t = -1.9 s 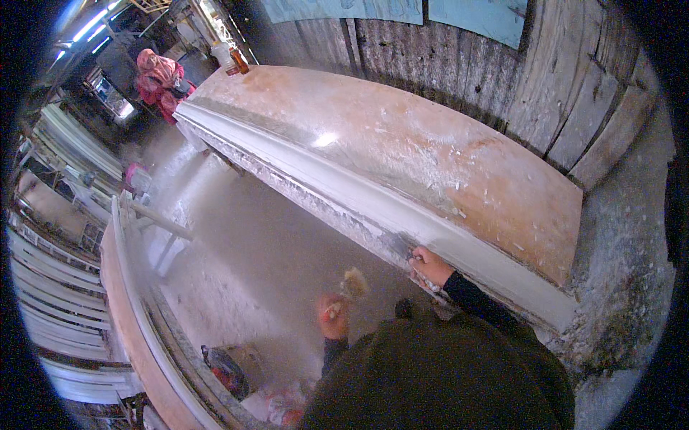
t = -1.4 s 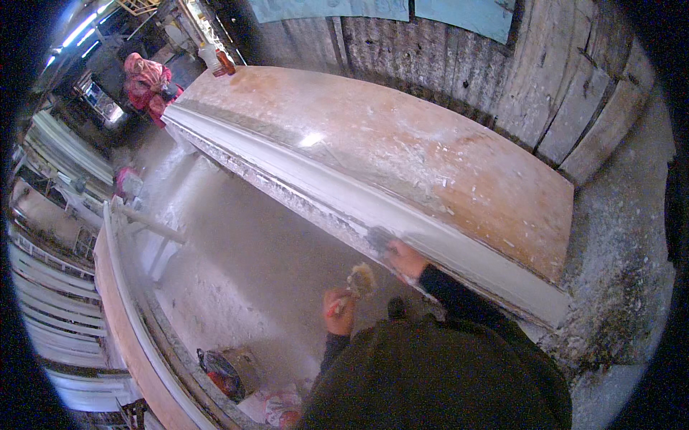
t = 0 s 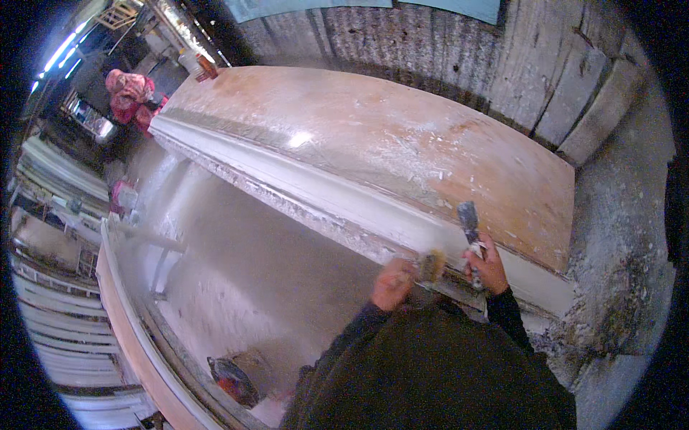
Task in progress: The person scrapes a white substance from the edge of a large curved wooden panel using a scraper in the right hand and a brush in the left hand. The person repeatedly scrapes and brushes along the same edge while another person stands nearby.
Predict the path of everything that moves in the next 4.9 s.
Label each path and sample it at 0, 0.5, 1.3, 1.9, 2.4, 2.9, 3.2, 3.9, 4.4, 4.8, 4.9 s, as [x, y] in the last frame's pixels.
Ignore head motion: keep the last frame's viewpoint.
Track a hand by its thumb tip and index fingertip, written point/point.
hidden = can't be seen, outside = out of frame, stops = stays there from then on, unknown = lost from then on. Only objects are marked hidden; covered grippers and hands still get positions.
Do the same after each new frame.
metal putty scraper: [472, 236] [511, 271] [482, 282] [375, 249] [354, 235] [338, 225] [309, 213] [299, 200] [295, 188] [364, 208] [364, 210]
red-handled paint brush: [420, 270] [374, 232] [338, 251] [232, 212] [281, 227] [278, 227] [279, 226] [269, 237] [280, 230] [279, 201] [252, 192]
left hand: [394, 272]/[395, 264] [357, 251]/[357, 244] [325, 264]/[323, 257] [224, 221]/[227, 217] [275, 234]/[273, 229] [275, 234]/[272, 230] [275, 233]/[272, 231] [267, 249]/[264, 245] [277, 239]/[275, 234] [269, 209]/[270, 206] [246, 203]/[245, 200]
right hand: [466, 252]/[472, 240] [505, 290]/[512, 273] [487, 300]/[492, 288] [382, 266]/[386, 255] [360, 250]/[367, 239] [341, 235]/[348, 229] [314, 225]/[320, 217] [301, 210]/[307, 201] [301, 202]/[308, 190] [367, 223]/[374, 216] [366, 226]/[373, 219]

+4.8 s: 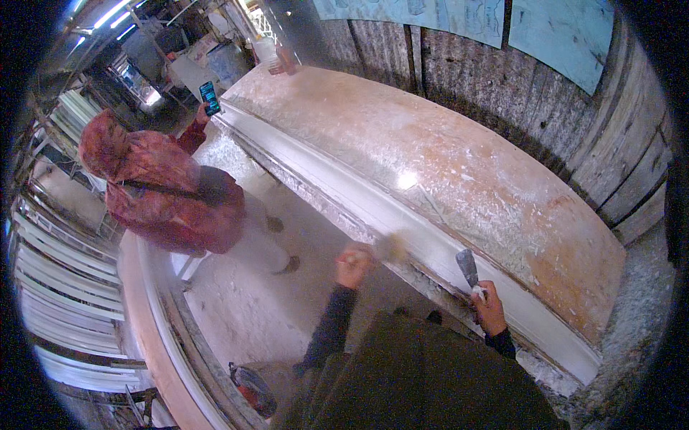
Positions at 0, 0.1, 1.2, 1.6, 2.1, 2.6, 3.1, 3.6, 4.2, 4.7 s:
metal putty scraper: [472, 277] [470, 279] [397, 257] [379, 247] [346, 216] [436, 242] [452, 260] [460, 273] [448, 259] [442, 262]
red-handled paint brush: [379, 250] [348, 233] [354, 247] [308, 224] [309, 215] [350, 223] [365, 210] [339, 207] [350, 182] [311, 158]
left hand: [367, 258]/[367, 254] [339, 246]/[337, 241] [345, 255]/[343, 252] [301, 230]/[299, 227] [300, 222]/[298, 218] [338, 224]/[337, 224] [354, 214]/[355, 207] [328, 204]/[329, 200] [347, 190]/[348, 186] [307, 157]/[310, 158]
right hand: [473, 294]/[479, 286] [471, 296]/[477, 289] [402, 272]/[408, 262] [379, 260]/[387, 252] [348, 230]/[356, 223] [430, 258]/[440, 256] [444, 276]/[455, 273] [453, 289]/[462, 285] [442, 276]/[453, 271] [435, 278]/[445, 273]

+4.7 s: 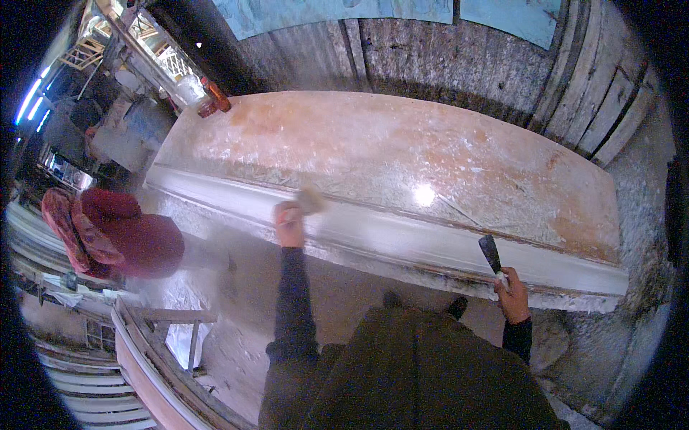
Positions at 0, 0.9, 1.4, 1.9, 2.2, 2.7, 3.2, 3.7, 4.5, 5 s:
metal putty scraper: [495, 263] [440, 255] [364, 258] [280, 235] [254, 230] [288, 237] [290, 241] [278, 240] [258, 232] [246, 226]
red-handled paint brush: [301, 207] [227, 253] [305, 294] [283, 295] [257, 276] [239, 260] [235, 250] [230, 248] [222, 248] [220, 250]
left hand: [297, 209]/[300, 208] [230, 258]/[226, 253] [302, 304]/[299, 302] [284, 307]/[279, 307] [256, 287]/[252, 284] [237, 270]/[234, 268] [230, 260]/[228, 256] [226, 258]/[224, 255] [220, 257]/[217, 255] [218, 258]/[216, 256]
right hand: [497, 281]/[501, 272] [447, 272]/[453, 263] [373, 270]/[375, 256] [286, 246]/[292, 237] [259, 241]/[265, 233] [294, 245]/[300, 235] [292, 251]/[299, 241] [281, 251]/[290, 242] [260, 241]/[266, 233] [250, 233]/[256, 226]

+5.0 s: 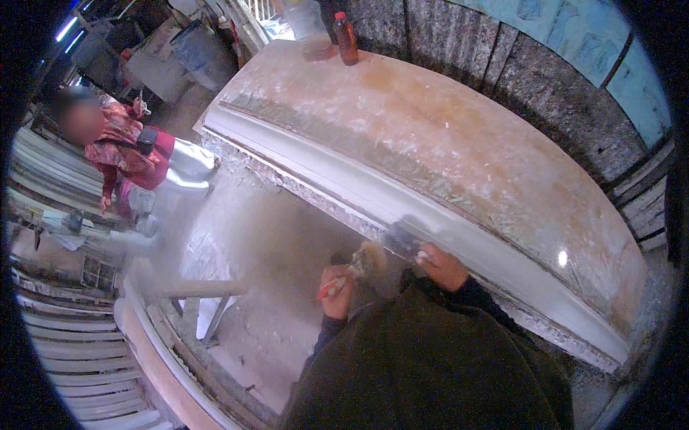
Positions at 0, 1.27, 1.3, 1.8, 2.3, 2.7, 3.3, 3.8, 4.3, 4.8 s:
metal putty scraper: [409, 246] [490, 241] [489, 242] [447, 267] [398, 248] [377, 236] [410, 251] [398, 246] [389, 241] [382, 236]
red-handled paint brush: [358, 267] [383, 244] [365, 235] [312, 238] [312, 256] [307, 261] [335, 247] [331, 244] [330, 238] [334, 237]
left hand: [353, 278]/[349, 273] [377, 258]/[374, 250] [359, 253]/[356, 244] [302, 257]/[298, 249] [310, 272]/[305, 270] [304, 277]/[300, 275] [330, 261]/[325, 257] [328, 257]/[323, 253] [325, 251]/[321, 247] [328, 249]/[324, 245]
right hand: [418, 259]/[422, 248] [494, 263]/[499, 254] [494, 264]/[499, 255] [458, 283]/[461, 270] [407, 268]/[410, 259] [383, 254]/[389, 245] [416, 269]/[418, 256] [404, 263]/[410, 251] [399, 261]/[404, 247] [389, 254]/[394, 239]

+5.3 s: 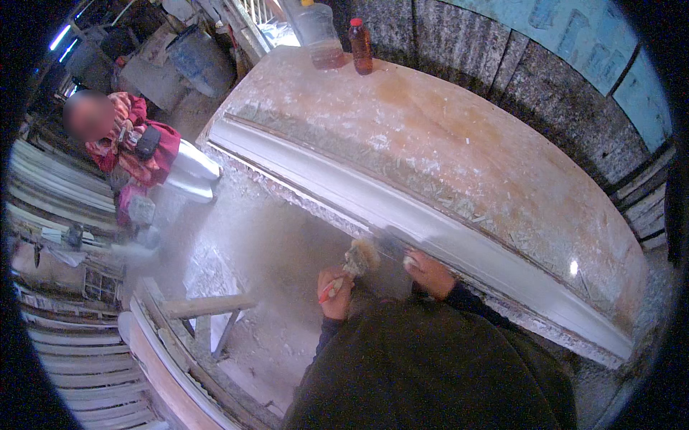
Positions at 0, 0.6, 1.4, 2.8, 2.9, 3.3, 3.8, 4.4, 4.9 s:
metal putty scraper: [397, 249] [366, 231] [442, 216] [542, 268] [525, 266] [427, 268] [335, 220] [331, 211] [313, 202]
red-handled paint brush: [354, 266] [335, 268] [413, 267] [293, 240] [297, 249] [323, 245] [273, 242] [269, 226] [263, 224]
left hand: [349, 280]/[345, 276] [332, 281]/[327, 280] [396, 278]/[396, 270] [295, 248]/[294, 247] [295, 252]/[291, 251] [317, 256]/[316, 252] [269, 251]/[266, 250] [263, 236]/[261, 233] [259, 236]/[256, 231]
right hand: [407, 267]/[409, 254] [371, 249]/[375, 237] [446, 238]/[447, 227] [537, 291]/[539, 281] [522, 290]/[525, 279] [438, 283]/[439, 273] [339, 234]/[346, 225] [333, 227]/[342, 221] [316, 217]/[323, 208]

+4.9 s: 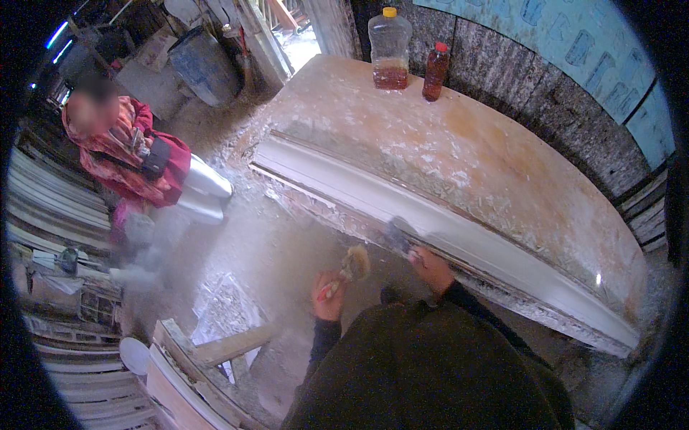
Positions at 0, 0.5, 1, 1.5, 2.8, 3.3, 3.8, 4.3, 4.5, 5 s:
metal putty scraper: [404, 243] [441, 217] [467, 242] [479, 247] [357, 236] [369, 207] [327, 209] [290, 191] stops
red-handled paint brush: [349, 270] [403, 260] [289, 221] [446, 277] [331, 295] [341, 232] [258, 219] [265, 215] [263, 211] [259, 207]
left hand: [344, 283]/[341, 279] [389, 267]/[387, 263] [290, 233]/[285, 229] [442, 297]/[450, 286] [333, 304]/[330, 303] [331, 243]/[328, 239] [256, 226]/[253, 223] [262, 223]/[260, 220] [261, 218]/[258, 216] [255, 215]/[252, 211]
right hand: [411, 259]/[413, 248] [445, 237]/[444, 228] [470, 260]/[471, 253] [482, 269]/[484, 260] [365, 247]/[365, 236] [380, 224]/[379, 217] [333, 222]/[338, 215] [294, 204]/[300, 197] [294, 203]/[300, 198] [292, 201]/[298, 193]

